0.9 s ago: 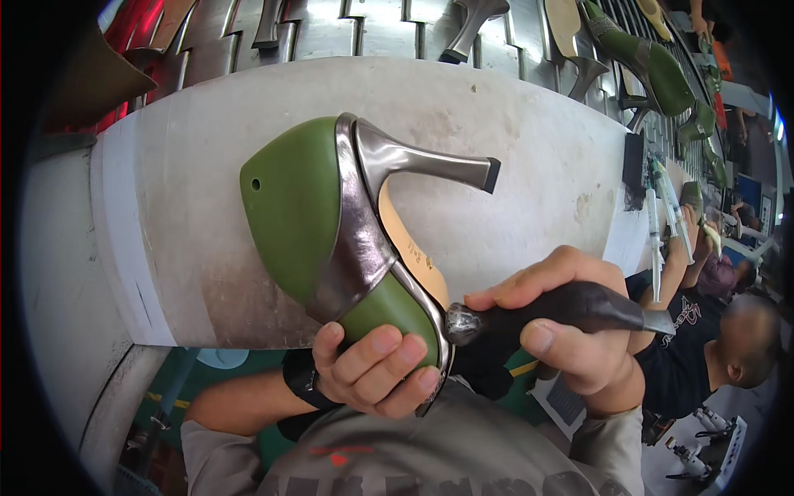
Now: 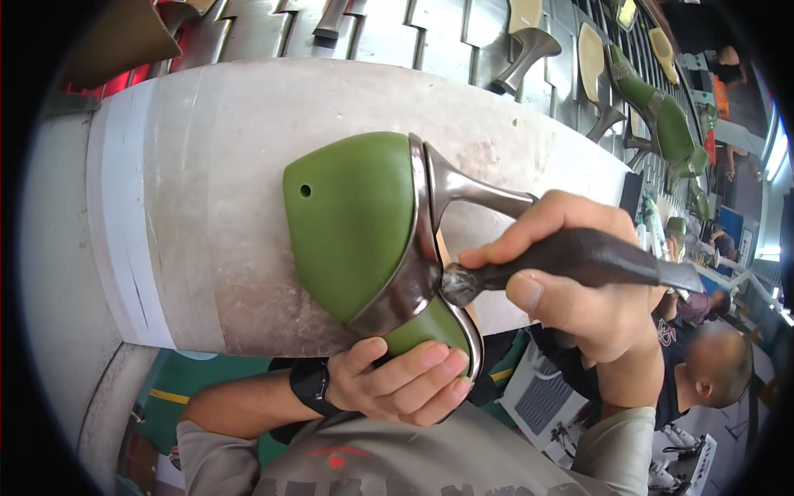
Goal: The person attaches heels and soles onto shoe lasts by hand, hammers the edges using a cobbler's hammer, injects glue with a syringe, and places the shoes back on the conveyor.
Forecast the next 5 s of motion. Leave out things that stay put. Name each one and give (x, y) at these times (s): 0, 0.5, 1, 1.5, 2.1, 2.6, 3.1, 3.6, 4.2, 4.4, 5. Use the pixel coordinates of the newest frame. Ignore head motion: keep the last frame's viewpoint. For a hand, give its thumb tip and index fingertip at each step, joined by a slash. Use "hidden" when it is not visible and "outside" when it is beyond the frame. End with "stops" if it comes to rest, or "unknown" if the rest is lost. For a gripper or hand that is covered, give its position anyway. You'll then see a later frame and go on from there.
silver high-heeled shoe on green last: (397, 254) (374, 258) (363, 271) (365, 270) (363, 252) (350, 261) (350, 292) (355, 289) (361, 287) (358, 286) (350, 282)
dark cobbler's hammer: (571, 258) (563, 252) (593, 410) (525, 426) (533, 239) (512, 239) (532, 214) stops
glue syringe with green tip: (635, 275) (635, 275) (635, 275) (635, 275) (635, 275) (635, 275) (635, 275) (579, 367) (445, 412) (443, 410) (444, 418)
left hand: (449, 376)/(461, 377) (431, 373)/(442, 372) (407, 351)/(422, 361) (404, 345)/(416, 358) (417, 369)/(423, 368) (413, 371)/(419, 374) (409, 366)/(401, 374) (403, 361)/(410, 375) (399, 369)/(415, 380) unknown
right hand: (520, 289)/(501, 250) (482, 303)/(474, 280) (611, 441)/(606, 393) (550, 453)/(552, 412) (586, 180)/(522, 200) (484, 211)/(462, 235) (564, 301)/(580, 277) (535, 440)/(583, 328) outside/(442, 414) outside/(443, 418) (454, 495)/(443, 419)

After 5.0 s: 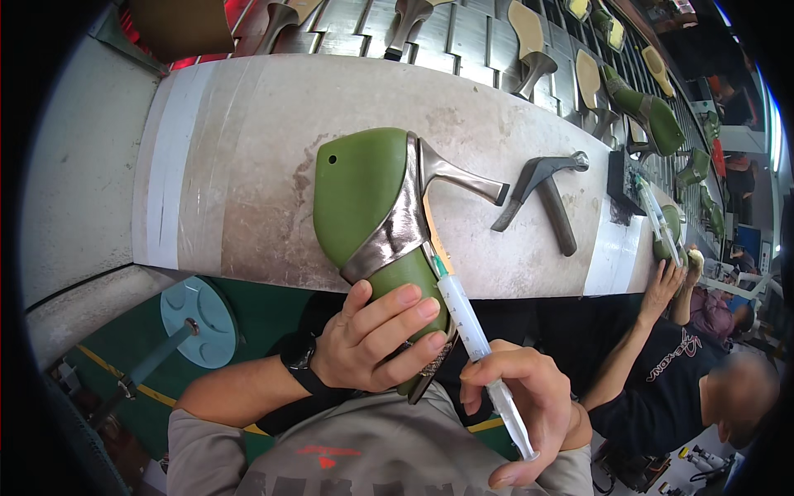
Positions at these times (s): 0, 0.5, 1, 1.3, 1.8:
silver high-heeled shoe on green last: (381, 234) (375, 232) (347, 221) (370, 218) (340, 270)
glue syringe with green tip: (475, 337) (562, 341) (716, 273) stops
right hand: (483, 488)/(472, 370) (567, 469)/(536, 340) (669, 237)/(644, 207) (502, 332)/(502, 268) (368, 386)/(390, 252)

